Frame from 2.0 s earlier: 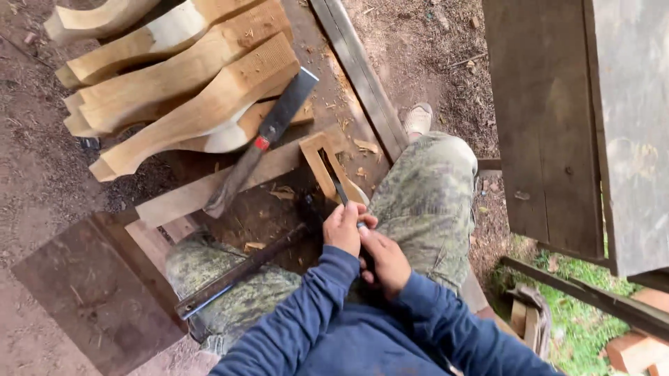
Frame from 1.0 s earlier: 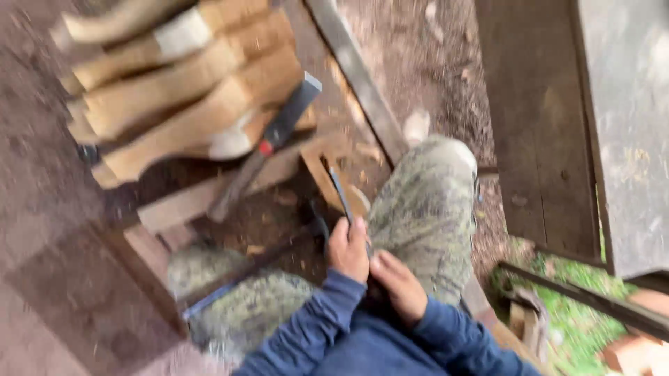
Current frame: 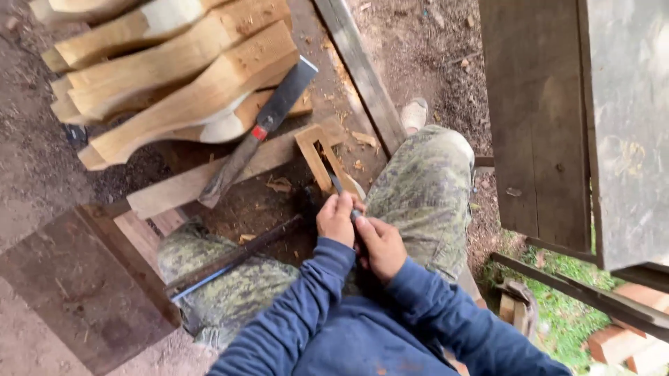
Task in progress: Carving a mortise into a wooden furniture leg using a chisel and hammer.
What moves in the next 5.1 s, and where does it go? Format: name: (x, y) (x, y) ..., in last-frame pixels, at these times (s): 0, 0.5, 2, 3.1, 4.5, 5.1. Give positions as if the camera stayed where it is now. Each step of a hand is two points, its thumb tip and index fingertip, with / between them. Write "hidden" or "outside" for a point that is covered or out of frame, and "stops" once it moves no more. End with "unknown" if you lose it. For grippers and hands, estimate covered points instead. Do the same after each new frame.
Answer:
wooden-handled chisel: (350, 209) (350, 205) (329, 191) (331, 197) (348, 151) (309, 71)
left hand: (346, 190)/(355, 202) (345, 192)/(362, 204) (330, 223)/(326, 179) (335, 243)/(318, 196) (369, 198)/(360, 150) (329, 20)/(321, 33)
right hand: (362, 219)/(353, 234) (361, 227)/(354, 221) (337, 264)/(326, 217) (342, 247)/(333, 207) (334, 174)/(320, 144) (305, 116)/(289, 96)

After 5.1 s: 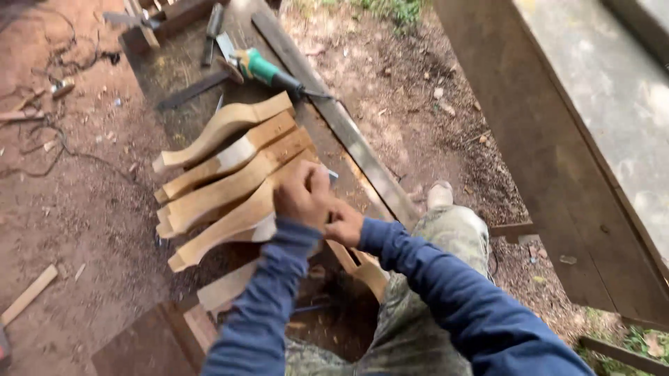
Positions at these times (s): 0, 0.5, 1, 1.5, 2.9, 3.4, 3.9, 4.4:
wooden-handled chisel: (317, 204) (315, 234) (323, 238) (312, 215) (326, 235) (275, 301) outside outside
curved wooden leg with mortise: (363, 268) (363, 268) (365, 270) (365, 274) (368, 277) (362, 270) (351, 286) (377, 274)
left hand: (322, 174)/(320, 181) (316, 199)/(321, 209) (324, 220)/(330, 230) (284, 166)/(302, 191) (344, 216)/(337, 229) (302, 280)/(295, 290) (256, 357)/(251, 358) outside
right hand: (319, 233)/(307, 220) (384, 286)/(398, 248) (373, 297)/(395, 278) (373, 295)/(395, 273) (373, 299)/(394, 278) (354, 285)/(354, 263) (365, 292)/(388, 257) (386, 295)/(404, 270)

